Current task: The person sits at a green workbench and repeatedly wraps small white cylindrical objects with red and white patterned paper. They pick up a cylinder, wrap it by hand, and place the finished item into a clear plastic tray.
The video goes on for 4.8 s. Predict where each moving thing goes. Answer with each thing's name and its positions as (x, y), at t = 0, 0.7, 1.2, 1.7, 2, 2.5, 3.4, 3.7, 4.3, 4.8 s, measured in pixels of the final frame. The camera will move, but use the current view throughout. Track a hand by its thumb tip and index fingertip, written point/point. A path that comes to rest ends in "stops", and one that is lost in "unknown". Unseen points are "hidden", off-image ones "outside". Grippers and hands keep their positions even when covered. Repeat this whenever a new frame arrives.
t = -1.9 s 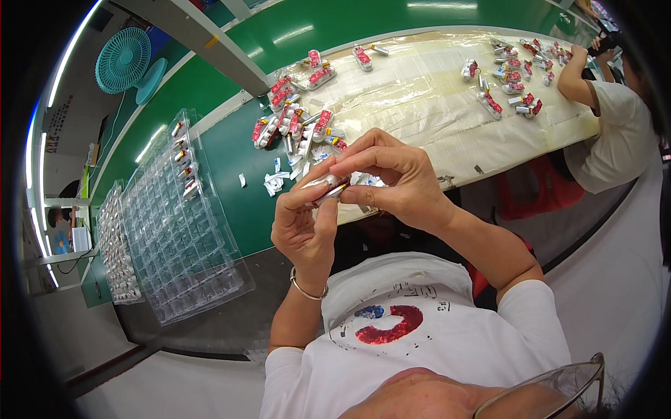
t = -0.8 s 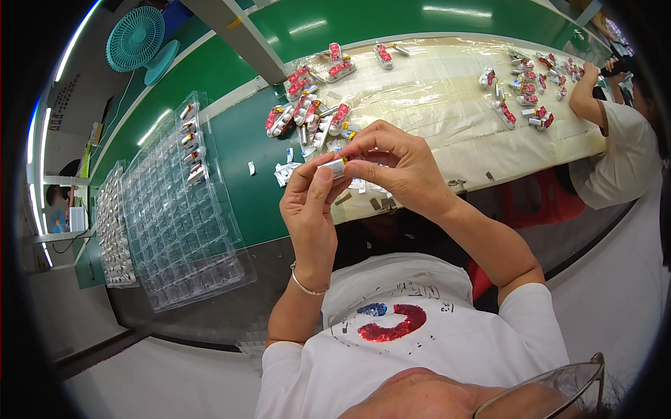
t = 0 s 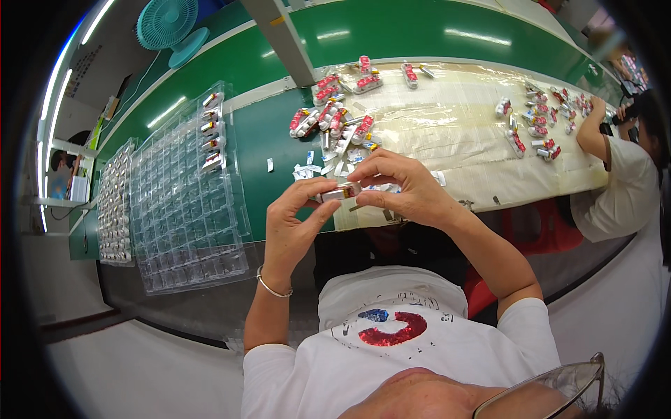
white module with red circuit board and silver battery: (339, 192) (210, 168) (213, 177) stops
white module with red circuit board and silver battery: (363, 129) (363, 129) (364, 129) (363, 132) (389, 106) (389, 170) (376, 166) (379, 166) stops
left hand: (332, 202)/(332, 183) (206, 175)/(204, 169) (211, 183)/(206, 165) (355, 182)/(360, 160) (380, 175)/(392, 154) (388, 171)/(393, 151) (374, 177)/(370, 162) stops
right hand: (363, 197)/(357, 180) (382, 140)/(384, 132) (377, 142)/(381, 140) (375, 140)/(380, 134) (401, 114)/(397, 108) (406, 168)/(398, 159) (387, 168)/(387, 161) (388, 169)/(387, 163) stops

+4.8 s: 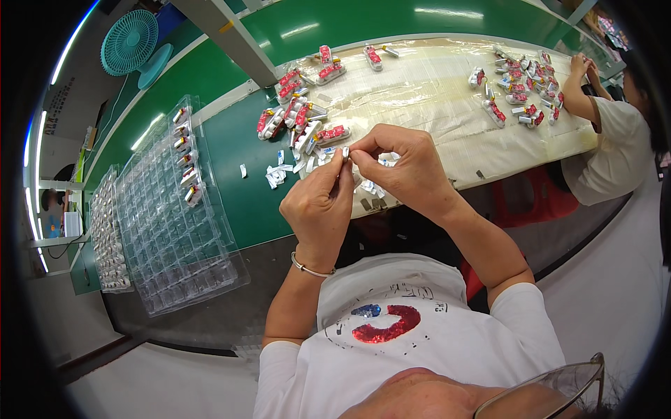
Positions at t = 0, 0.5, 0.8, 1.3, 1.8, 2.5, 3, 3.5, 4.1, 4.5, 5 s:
white module with red circuit board and silver battery: (345, 155) (345, 145) (348, 146) (365, 164) (341, 185) (351, 199) (338, 164) (339, 166) (333, 166) stops
left hand: (347, 165)/(342, 151) (347, 156)/(339, 143) (349, 157)/(343, 142) (358, 161)/(366, 151) (339, 161)/(351, 150) (345, 171)/(356, 157) (341, 176)/(324, 141) (342, 178)/(327, 153) (339, 176)/(326, 146) stops
right hand: (357, 154)/(358, 153) (361, 148)/(364, 146) (360, 147)/(363, 147) (382, 149)/(380, 150) (397, 155)/(384, 146) (380, 183)/(366, 174) (377, 162)/(364, 143) (372, 154)/(363, 140) (357, 176)/(345, 151) (358, 181)/(348, 154) (360, 181)/(347, 156)

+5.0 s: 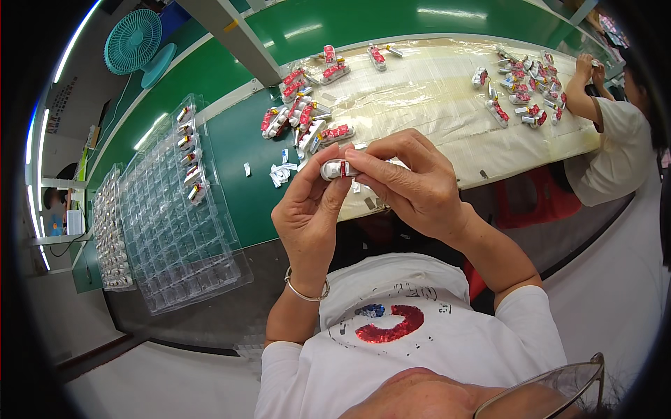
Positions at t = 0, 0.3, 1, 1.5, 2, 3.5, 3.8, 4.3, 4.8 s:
white module with red circuit board and silver battery: (338, 170) (337, 172) (356, 175) (359, 175) (353, 175) (338, 164) (344, 170) (340, 177) (336, 158)
left hand: (344, 178)/(333, 146) (346, 181)/(332, 150) (331, 190)/(325, 171) (333, 194)/(327, 173) (334, 193)/(325, 176) (316, 171)/(321, 156) (338, 183)/(328, 158) (346, 188)/(322, 165) (340, 173)/(330, 149)
right hand: (364, 180)/(351, 155) (364, 178)/(348, 158) (359, 193)/(355, 161) (358, 192)/(356, 163) (356, 192)/(364, 174) (350, 171)/(343, 151) (356, 181)/(349, 156) (360, 186)/(353, 160) (350, 165)/(346, 139)

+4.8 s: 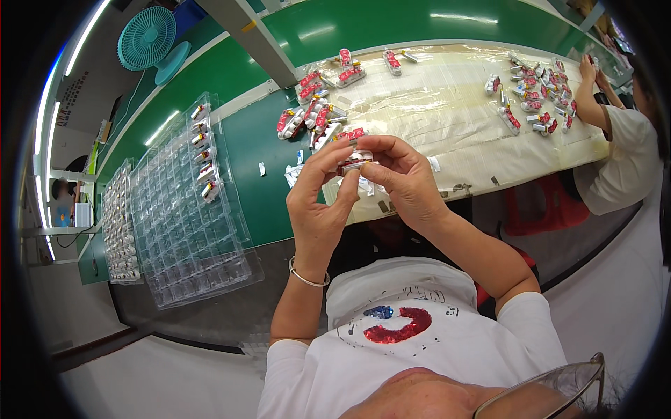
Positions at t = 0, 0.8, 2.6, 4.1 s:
white module with red circuit board and silver battery: (354, 161) (196, 211) (216, 211) (216, 211)
white module with red circuit board and silver battery: (392, 62) (397, 78) (364, 180) (365, 174)
left hand: (355, 175)/(346, 152) (195, 214)/(190, 206) (356, 157)/(368, 154) (344, 155)/(350, 150)
right hand: (365, 168)/(361, 142) (409, 89)/(401, 68) (385, 153)/(379, 145) (369, 159)/(377, 155)

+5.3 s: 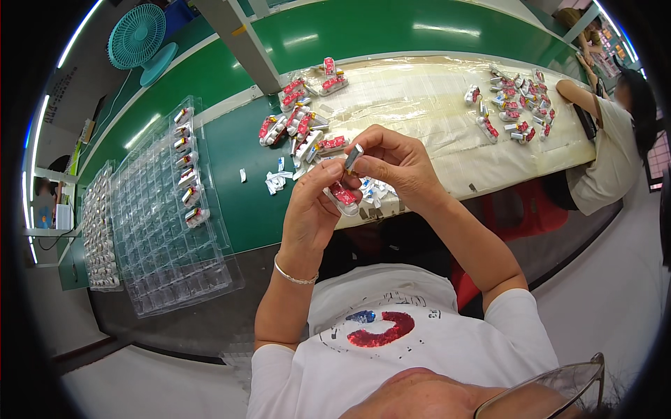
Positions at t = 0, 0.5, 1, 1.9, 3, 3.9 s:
white module with red circuit board and silver battery: (343, 196) (342, 177) (332, 171) (327, 178) (331, 184) (330, 171)
left hand: (332, 167)/(346, 161) (336, 178)/(341, 149) (331, 180)/(321, 159) (337, 186)/(324, 161) (324, 193)/(317, 173) (315, 174)/(316, 158)
right hand: (360, 163)/(349, 149) (365, 158)/(360, 144) (364, 165)/(358, 150) (351, 183)/(339, 163) (348, 194)/(333, 163) (346, 167)/(335, 151)

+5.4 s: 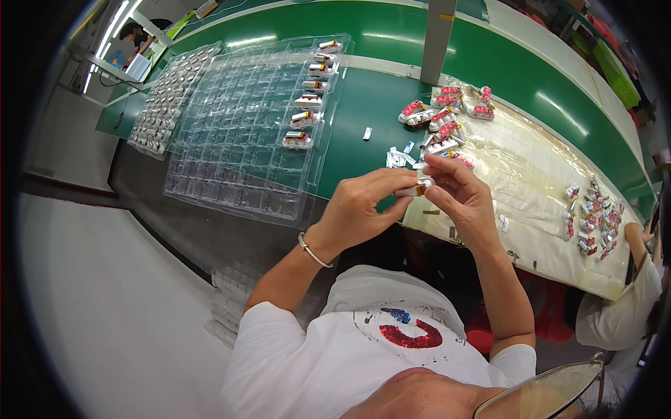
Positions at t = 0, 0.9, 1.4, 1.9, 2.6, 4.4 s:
white module with red circuit board and silver battery: (415, 188) (290, 160) hidden hidden hidden hidden
white module with red circuit board and silver battery: (459, 159) (459, 159) (486, 164) (451, 202) (444, 206) (459, 186)
left hand: (402, 196)/(413, 179) (291, 165)/(293, 151) (462, 190)/(464, 174) (450, 181)/(458, 185) (453, 186)/(453, 188) (456, 194)/(457, 170)
right hand: (429, 188)/(429, 158) (475, 166)/(478, 152) (480, 175)/(489, 171) (478, 197)/(481, 183) (468, 201)/(473, 197) (480, 199)/(477, 182)

